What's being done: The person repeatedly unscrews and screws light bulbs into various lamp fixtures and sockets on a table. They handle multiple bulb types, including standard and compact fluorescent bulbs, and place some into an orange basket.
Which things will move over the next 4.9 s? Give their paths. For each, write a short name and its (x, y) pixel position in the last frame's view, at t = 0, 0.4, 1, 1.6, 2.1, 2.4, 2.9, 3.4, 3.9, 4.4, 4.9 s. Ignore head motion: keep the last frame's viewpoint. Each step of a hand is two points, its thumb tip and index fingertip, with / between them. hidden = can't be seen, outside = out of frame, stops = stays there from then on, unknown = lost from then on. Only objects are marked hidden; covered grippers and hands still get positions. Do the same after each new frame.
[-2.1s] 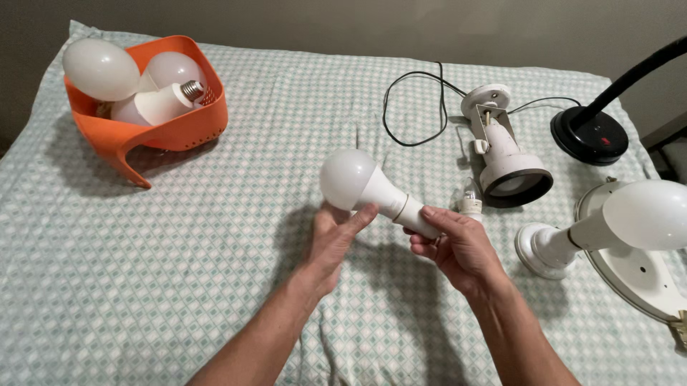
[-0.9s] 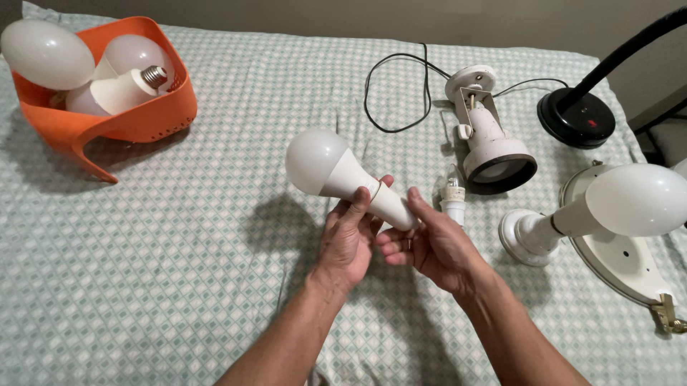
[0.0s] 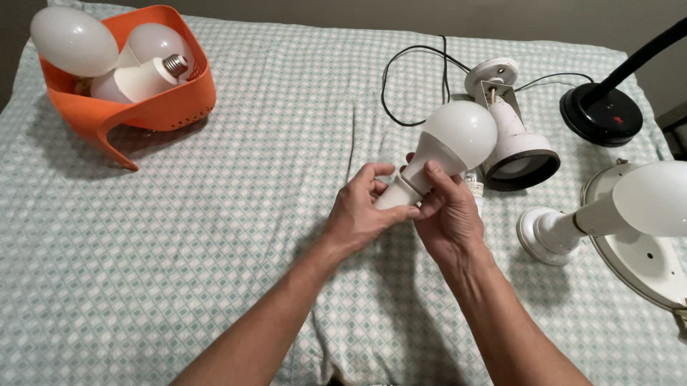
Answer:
white LED bulb: (451, 145) (443, 196) (430, 211) (426, 213) (426, 215) (429, 219) (427, 225) (433, 227) (498, 233) (510, 251) (509, 260)
small white cylindrical socket: (396, 196) (364, 194) (361, 199) (351, 201) (351, 199) (357, 202) (357, 202) (358, 206) (388, 221) (420, 162) (436, 163)
left hand: (415, 213)/(390, 173) (373, 219)/(376, 185) (367, 221)/(372, 185) (360, 224)/(364, 192) (361, 223)/(366, 190) (366, 226)/(371, 189) (366, 225)/(370, 193) (368, 229)/(371, 196) (393, 242)/(395, 210) (413, 175)/(417, 145) (434, 144)/(455, 125)
right hand: (431, 164)/(429, 150) (467, 162)/(438, 177) (441, 218)/(441, 191) (437, 251)/(446, 181) (442, 235)/(439, 190) (467, 195)/(422, 207) (460, 215)/(431, 215) (433, 271)/(448, 200) (500, 270)/(527, 218) (520, 284)/(537, 236) (520, 292)/(540, 252)

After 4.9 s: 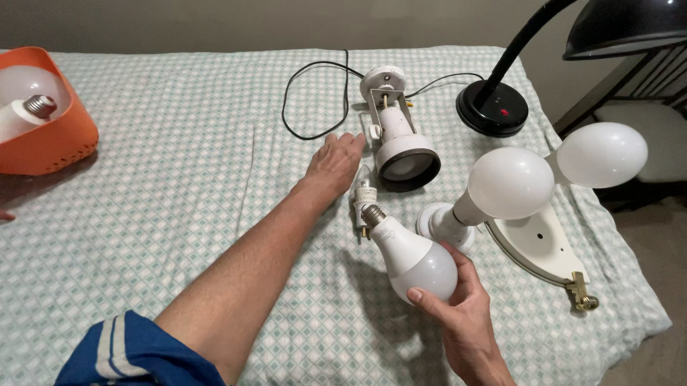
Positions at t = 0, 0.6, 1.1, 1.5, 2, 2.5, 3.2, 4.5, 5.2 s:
white LED bulb: (414, 261) (316, 254) outside outside outside stops
small white cylindrical socket: (333, 174) (352, 169) stops
large white LED bulb: (505, 188) (505, 188) (505, 188) (505, 188) (505, 188) (505, 188) (505, 188) (549, 167) (340, 205)
white lamp holder with round base: (444, 225) (444, 225) (444, 225) (444, 225) (444, 225) (444, 225) (444, 225) (459, 235) (270, 246)
left hand: (343, 157)/(360, 138) (219, 235)/(226, 215) outside outside outside (102, 310)/(84, 282) (329, 254)/(323, 232) (333, 254)/(329, 233) (289, 260)/(276, 239)
right hand: (413, 291)/(439, 250) (310, 296)/(340, 224) outside outside outside/(80, 236) (169, 315)/(211, 262) (405, 272)/(411, 250) (492, 200)/(517, 186) (333, 233)/(340, 206)

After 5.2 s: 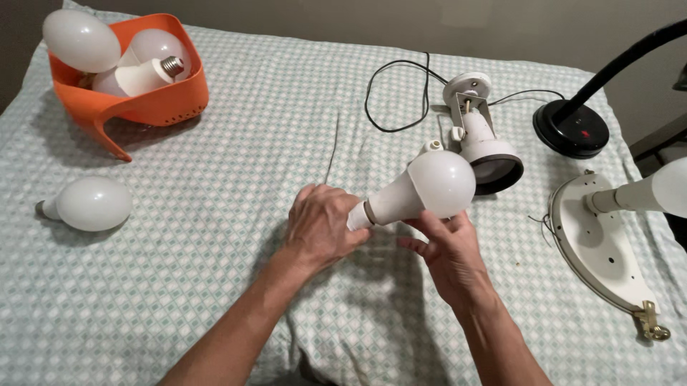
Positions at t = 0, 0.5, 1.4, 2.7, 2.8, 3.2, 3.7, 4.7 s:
large white LED bulb: (427, 189) (417, 205) (440, 198) (420, 157) (422, 164) (435, 174) (447, 181) (436, 192)
white lamp holder with round base: (353, 218) (354, 210) (340, 237) (360, 241) (356, 225) (356, 207) (381, 200) (366, 221)
left hand: (367, 234)/(357, 213) (351, 223)/(346, 205) (360, 246)/(345, 228) (388, 233)/(374, 223) (379, 229)/(362, 213) (377, 218)/(368, 195) (378, 209)/(369, 198) (375, 232)/(362, 219)
right hand: (426, 211)/(425, 191) (414, 236)/(426, 239) (387, 211)/(374, 193) (415, 185)/(390, 175) (401, 183)/(394, 184) (391, 187)/(404, 175) (410, 178)/(417, 182) (403, 199)/(413, 189)

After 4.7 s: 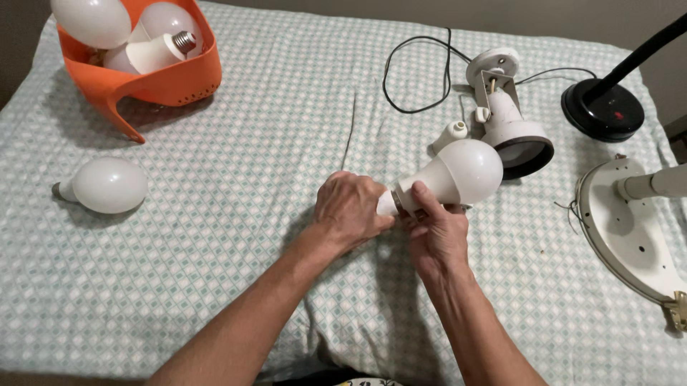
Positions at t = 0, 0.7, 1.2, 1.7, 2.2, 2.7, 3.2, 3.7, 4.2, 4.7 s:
large white LED bulb: (455, 177) (456, 181) (458, 183) (463, 175) (486, 182) (545, 162) (553, 178) (390, 149) (177, 174) (91, 138)
white lamp holder with round base: (381, 207) (381, 204) (381, 206) (373, 215) (391, 216) (382, 224) (413, 138) (415, 140) stops
left hand: (389, 218)/(375, 205) (389, 223)/(371, 207) (386, 225)/(371, 207) (390, 224)/(379, 209) (417, 227)/(403, 209) (403, 228)/(394, 209) (421, 138)/(411, 116) (330, 204)/(322, 177) (48, 271)/(37, 256) (17, 146)/outside
right hand: (420, 184)/(430, 174) (420, 194)/(428, 179) (422, 191)/(420, 184) (415, 194)/(424, 174) (443, 205)/(452, 184) (494, 181)/(493, 152) (500, 194)/(497, 175) (360, 202)/(372, 169) (170, 214)/(150, 160) (101, 140)/(78, 123)

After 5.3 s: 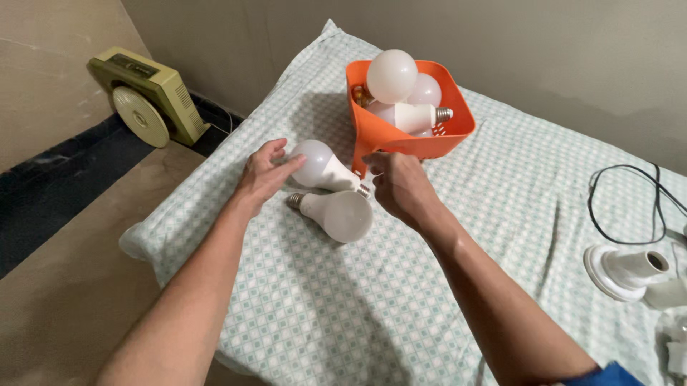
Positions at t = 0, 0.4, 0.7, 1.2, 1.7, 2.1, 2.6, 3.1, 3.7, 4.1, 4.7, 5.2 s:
small clear bulb: (677, 330) (677, 330) (677, 330) (677, 330) outside outside outside (675, 340) (676, 344) (674, 347) (673, 346) outside
white plug-in socket adapter: (678, 359) (678, 359) (678, 359) (670, 327) outside (680, 343) (666, 327) (672, 319) (672, 321) (673, 323) (671, 322) (641, 304)
left hand: (304, 159)/(283, 140) (339, 207)/(322, 176) (567, 307)/(562, 274) (680, 343)/(637, 314) outside (682, 352)/(669, 319) (660, 319)/(647, 310) (663, 311)/(648, 296) (660, 313)/(645, 299) (661, 316)/(643, 299) (657, 314)/(637, 297) (631, 300)/(612, 286)
right hand: (386, 175)/(365, 158) (520, 302)/(522, 274) (654, 375)/(655, 348) outside outside outside/(681, 351) (686, 362)/(675, 334) outside/(667, 330) outside/(664, 333) outside/(657, 339) outside/(659, 334) outside

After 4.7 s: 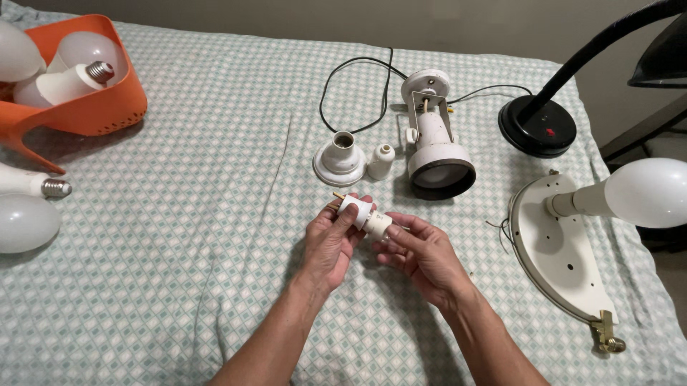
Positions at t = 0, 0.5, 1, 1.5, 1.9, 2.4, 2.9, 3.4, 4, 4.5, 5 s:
small clear bulb: (384, 227) (407, 224) (429, 228) (365, 220) (187, 233) outside outside outside outside hidden hidden
white plug-in socket adapter: (354, 210) (346, 203) (372, 197) (364, 207) stops
left hand: (352, 207)/(355, 196) (351, 201)/(346, 194) (386, 200)/(356, 182) (325, 212)/(313, 197) (180, 245)/(181, 229) outside (5, 295)/outside (16, 296)/outside (121, 278)/(91, 250) (361, 249)/(359, 220) (517, 238)/(508, 216)
right hand: (394, 230)/(386, 220) (410, 231)/(414, 219) (439, 229)/(432, 221) (366, 249)/(366, 218) (201, 260)/(207, 228) (2, 295)/outside (27, 286)/(13, 270) (21, 333)/(13, 312) (169, 275)/(169, 260) (429, 235)/(438, 226) (662, 211)/outside

